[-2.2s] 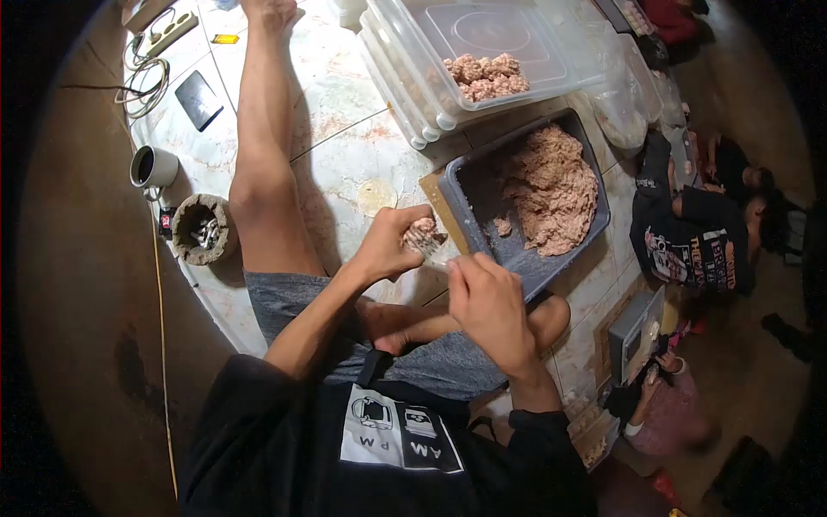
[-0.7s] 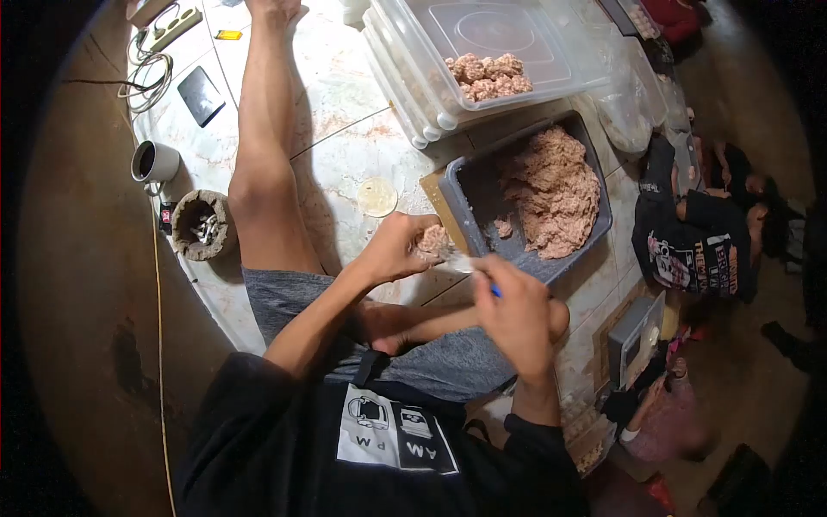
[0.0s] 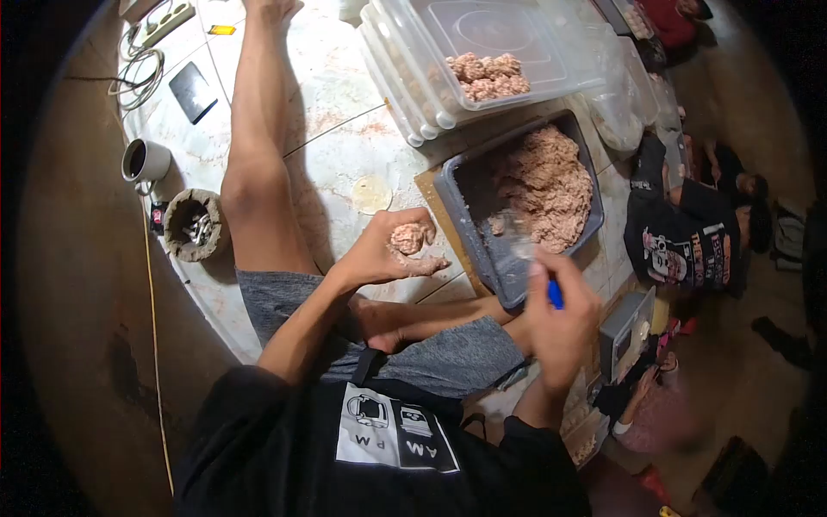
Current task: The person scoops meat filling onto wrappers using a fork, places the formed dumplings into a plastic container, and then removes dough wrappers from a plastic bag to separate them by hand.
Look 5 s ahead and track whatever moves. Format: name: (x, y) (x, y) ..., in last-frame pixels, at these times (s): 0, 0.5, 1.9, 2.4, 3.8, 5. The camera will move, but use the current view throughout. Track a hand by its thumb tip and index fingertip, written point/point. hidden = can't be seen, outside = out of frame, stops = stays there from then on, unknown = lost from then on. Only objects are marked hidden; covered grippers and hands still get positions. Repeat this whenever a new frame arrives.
blue-handled fork: (534, 260) (544, 257) (518, 216) hidden (414, 223) (478, 244)
round dumpling wrapper: (371, 194) (371, 194) (384, 191) (396, 212) (401, 210) (429, 244)
left hand: (446, 263)/(421, 248) (433, 234)/(411, 235) (374, 161)/(391, 168) (390, 177)/(415, 180) (339, 163)/(418, 177) (378, 178)/(449, 201)
right hand: (534, 268)/(534, 256) (552, 262)/(552, 257) (520, 226)/(521, 224) (508, 182)/(509, 181) (427, 242)/(424, 232) (456, 233)/(455, 239)

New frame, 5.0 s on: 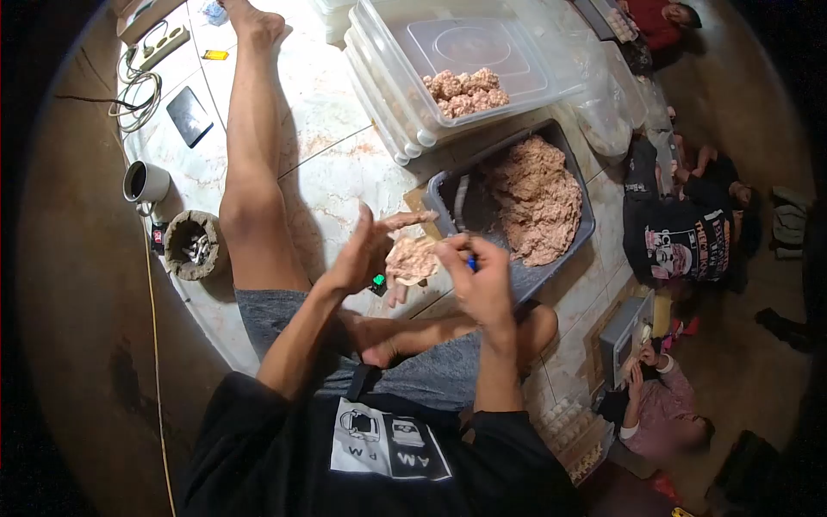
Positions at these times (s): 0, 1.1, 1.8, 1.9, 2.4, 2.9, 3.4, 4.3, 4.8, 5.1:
blue-handled fork: (461, 256) (439, 278) (441, 279) (448, 263) (472, 275) (484, 239) (501, 243) (510, 246) (487, 245) (487, 245)
meat dumpling: (389, 256) (389, 256) (389, 256) (389, 256) (389, 256) (389, 256) (389, 256) (389, 256) (386, 257) (397, 189)
round dumpling wrapper: (413, 258) (397, 220) (409, 249) (405, 240) (388, 235) (405, 247) (398, 250) (359, 210) (341, 217) (333, 216)
left hand: (362, 197)/(432, 216) (435, 257)/(416, 211) (439, 273)/(417, 253) (439, 268)/(414, 250) (424, 251)/(409, 236) (429, 257)/(416, 252) (428, 274)/(412, 258) (395, 211)/(371, 214) (382, 210)/(368, 220) (372, 206)/(356, 212)
right hand: (440, 247)/(439, 253) (449, 279)/(447, 264) (443, 284)/(440, 280) (458, 278)/(457, 270) (470, 280)/(469, 276) (480, 258)/(478, 263) (497, 257)/(498, 266) (517, 251)/(517, 258) (397, 280)/(394, 253) (410, 248)/(401, 231)

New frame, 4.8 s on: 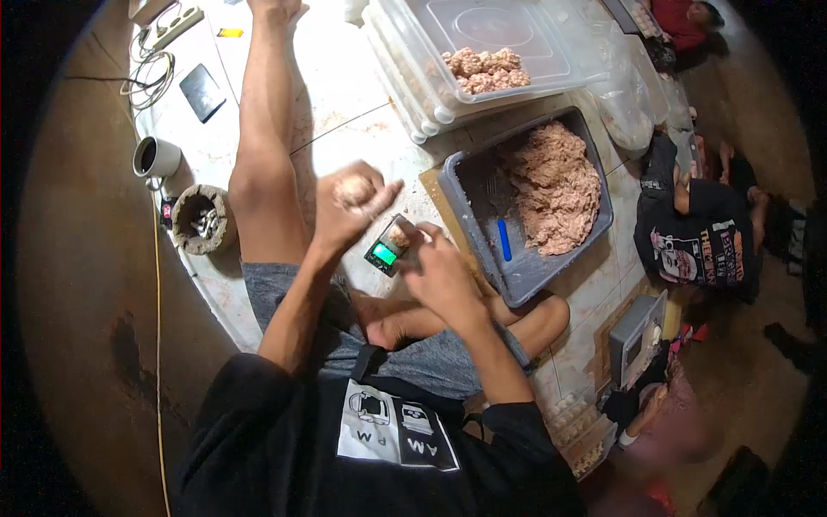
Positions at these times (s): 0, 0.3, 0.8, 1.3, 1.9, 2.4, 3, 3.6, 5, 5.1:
meat dumpling: (398, 237) (408, 163) (432, 23) hidden hidden hidden hidden hidden hidden hidden
blue-green cloth: hidden hidden hidden hidden hidden hidden (515, 369) (534, 185) (564, 175) (559, 155)
left hand: (395, 186)/(381, 196) (385, 182)/(368, 188) (401, 199)/(379, 206) (405, 200)/(378, 186) (338, 155)/(392, 164) (293, 152)/(363, 142) (371, 167)/(422, 155) (567, 197)/(565, 223) (559, 152)/(543, 185) (551, 165)/(545, 171)
right hand: (408, 260)/(406, 232) (423, 227)/(415, 209) outside/(441, 29) (453, 151)/(443, 114) outside (411, 11)/outside (513, 377)/(533, 362) (561, 219)/(561, 205) (602, 197)/(579, 194) (597, 188)/(577, 176)

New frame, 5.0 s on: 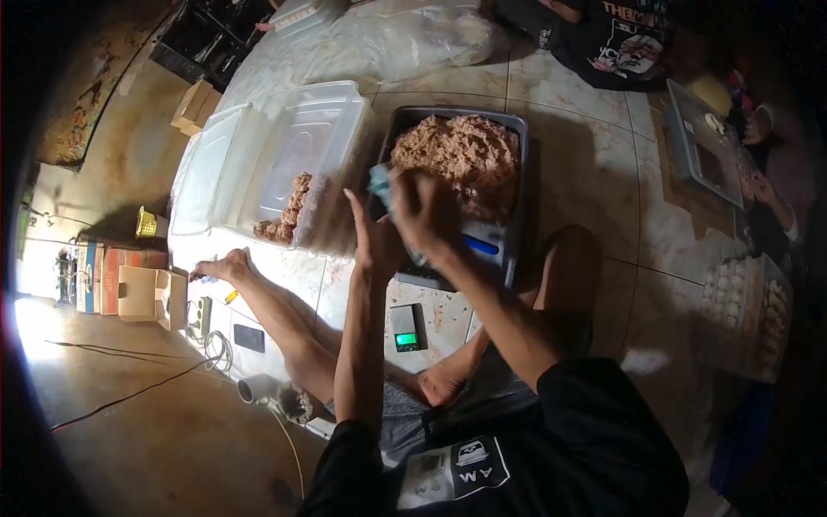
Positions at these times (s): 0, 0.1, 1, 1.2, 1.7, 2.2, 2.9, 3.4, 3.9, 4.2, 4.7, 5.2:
blue-green cloth: (385, 191) (359, 194) (390, 166) (345, 216) (344, 192) (408, 161) (406, 188) (618, 254) hidden hidden hidden hidden
left hand: (349, 198)/(411, 200) (370, 201)/(404, 189) (312, 228)/(411, 202) (315, 211)/(357, 186) (315, 215)/(339, 186) (397, 216)/(354, 183) (417, 255)/(404, 203) (317, 288)/(308, 271) (362, 299)/(365, 310) (355, 304)/(355, 304) (364, 302)/(364, 303) (352, 303)/(327, 291)
right hand: (394, 177)/(398, 190) (372, 187)/(374, 190) (399, 160)/(406, 169) (361, 214)/(365, 211) (353, 186)/(362, 187) (409, 108)/(420, 137) (391, 139)/(412, 168) (646, 203)/(646, 195) (625, 360)/(629, 359) (617, 353)/(625, 345) (628, 333)/(637, 307) (630, 274)/(649, 247)

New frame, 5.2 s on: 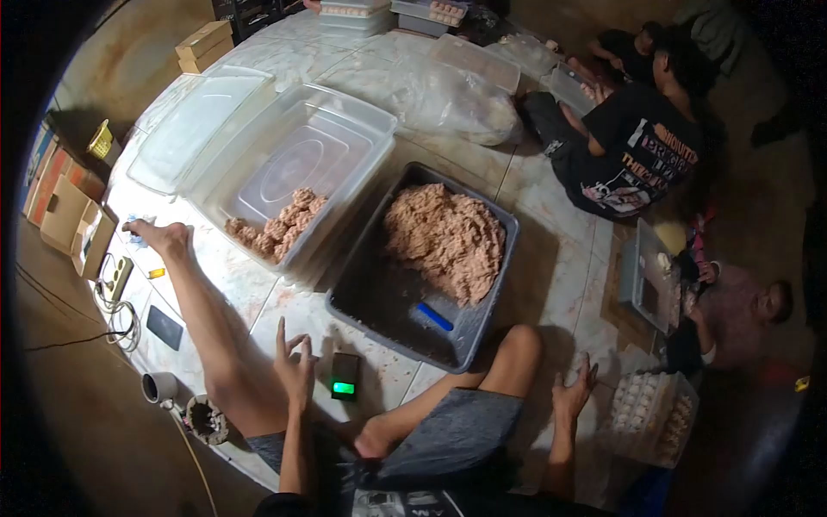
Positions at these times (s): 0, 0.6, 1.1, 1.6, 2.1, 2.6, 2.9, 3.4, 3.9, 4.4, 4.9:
large clear plastic bag: (446, 101) (447, 99) (485, 122) (519, 181) (516, 186) (518, 188) (516, 192) (524, 190) (524, 186) (525, 198) (531, 209)
left hand: (306, 341)/(280, 319) (285, 335)/(264, 321) (287, 336)/(276, 325) (285, 339)/(273, 327) (291, 340)/(281, 328) stops
right hand: (564, 374)/(586, 356) (403, 121)/(389, 101) (533, 176)/(536, 175) (574, 263)/(578, 254) (532, 196)/(529, 182) (509, 172)/(512, 167) (504, 173)/(507, 167) (523, 235)/(523, 223) (513, 216)/(520, 199) (524, 258)/(526, 239) (560, 340)/(567, 320)

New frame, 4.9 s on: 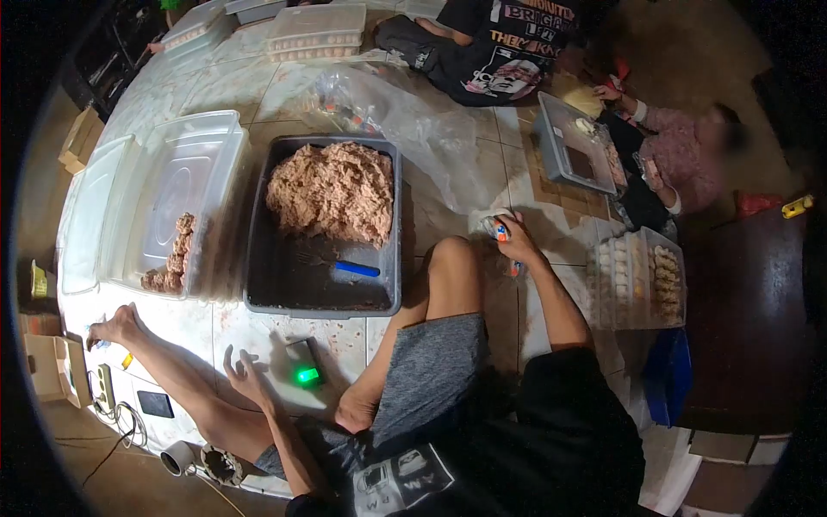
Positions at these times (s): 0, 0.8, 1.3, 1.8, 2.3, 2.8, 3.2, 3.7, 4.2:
pack of dough wrappers: hidden (511, 208) (302, 272) (201, 332) (165, 336) stops
pack of dough wrappers: hidden (497, 240) (251, 343) (255, 371) (231, 365) (199, 330) stops
pack of dough wrappers: hidden (511, 311) (511, 311) (511, 311) (511, 311) (506, 302) (506, 246) (227, 364) (254, 351)
left hand: (241, 352)/(230, 345) (264, 344)/(266, 328) (250, 355)/(249, 342) (236, 373)/(244, 361) (216, 365)/(223, 357) (226, 344)/(233, 337) (216, 353)/(231, 346) (229, 354)/(234, 342) (260, 356)/(264, 335)
right hand: (499, 239)/(497, 217) (487, 248)/(500, 217) (275, 371)/(259, 312) (175, 359)/(165, 334) (510, 293)/(516, 264) (510, 316)/(507, 283) (508, 258)/(523, 223) (237, 375)/(218, 333) (265, 299)/(279, 308)

